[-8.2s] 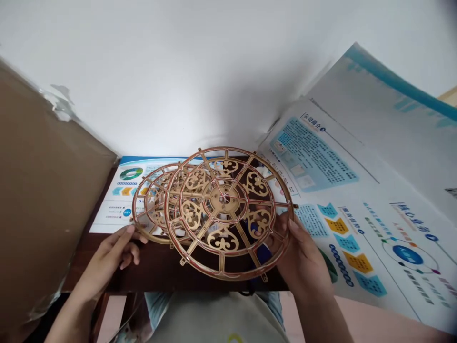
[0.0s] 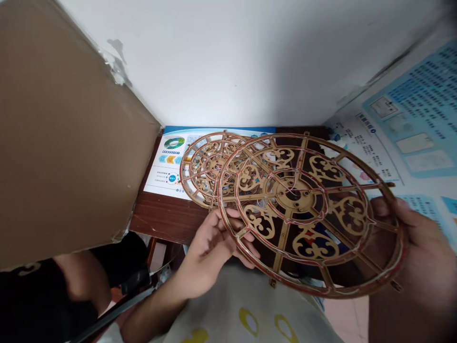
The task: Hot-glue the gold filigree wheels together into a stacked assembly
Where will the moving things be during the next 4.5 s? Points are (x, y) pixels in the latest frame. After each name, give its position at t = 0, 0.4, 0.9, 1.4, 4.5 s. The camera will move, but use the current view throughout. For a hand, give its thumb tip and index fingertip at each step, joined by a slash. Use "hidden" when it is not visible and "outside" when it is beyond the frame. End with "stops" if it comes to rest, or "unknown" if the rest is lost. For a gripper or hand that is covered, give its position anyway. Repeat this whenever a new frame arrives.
gold filigree wheel with red and white wires: (295, 194) (293, 196) (295, 201) (303, 201) (302, 222)
left hand: (243, 237)/(239, 218) (243, 237)/(237, 221) (247, 236)/(238, 228) (233, 216)/(233, 211) (232, 217)/(227, 235)
right hand: (383, 201)/(381, 212) (390, 200)/(390, 212) (396, 205)/(401, 215) (403, 200)/(404, 206) unknown

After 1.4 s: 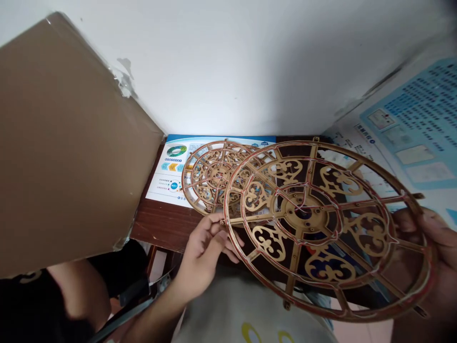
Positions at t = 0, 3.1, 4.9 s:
gold filigree wheel with red and white wires: (303, 212) (303, 233) (228, 189)
left hand: (233, 226)/(233, 221) (232, 227)/(228, 245) (207, 221)/(249, 213)

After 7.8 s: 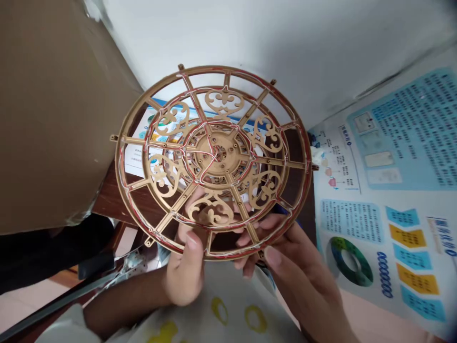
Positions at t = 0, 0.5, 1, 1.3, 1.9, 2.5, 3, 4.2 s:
gold filigree wheel with red and white wires: (219, 153) (221, 156) (221, 156) (221, 156) (223, 158) (222, 159) (222, 159) (221, 162)
right hand: (268, 247)/(257, 231) (257, 242)/(262, 239) (246, 236)/(251, 232) (245, 236)/(250, 233) (243, 239)/(250, 235) (240, 238)/(242, 234) (241, 239)/(244, 237) (237, 239)/(241, 236)

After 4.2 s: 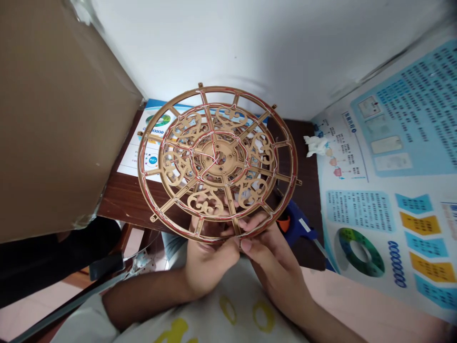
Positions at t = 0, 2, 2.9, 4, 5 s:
gold filigree wheel with red and white wires: (220, 158) (220, 161) (223, 161) (227, 165) (232, 172)
left hand: (253, 234)/(241, 204) (246, 233)/(237, 207) (245, 233)/(237, 205) (240, 241)/(239, 209) (242, 248)/(234, 223)
right hand: (240, 235)/(245, 231) (241, 233)/(243, 229) (239, 231)/(242, 228) (235, 242)/(238, 253) (242, 245)/(244, 251)

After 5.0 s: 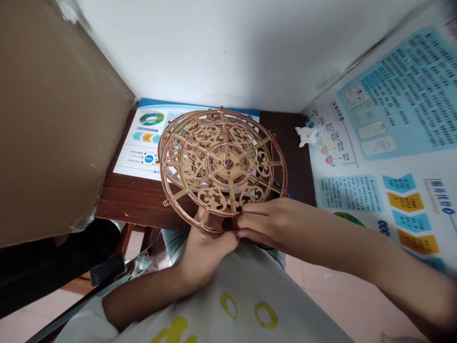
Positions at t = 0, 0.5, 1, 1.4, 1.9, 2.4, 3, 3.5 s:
gold filigree wheel with red and white wires: (228, 164) (226, 163) (221, 156) (221, 154) (221, 153) stops
left hand: (242, 236)/(233, 212) (242, 231)/(230, 194) (249, 228)/(230, 190) (249, 239)/(230, 207) (242, 232)/(235, 210) (243, 231)/(235, 206) (243, 228)/(235, 206) (240, 226)/(233, 202)
right hand: (242, 234)/(244, 240) (240, 233)/(240, 243) (257, 239)/(238, 237) (258, 237)/(238, 235) (261, 240)/(240, 235) (265, 244)/(241, 237) (262, 249)/(236, 238) unknown

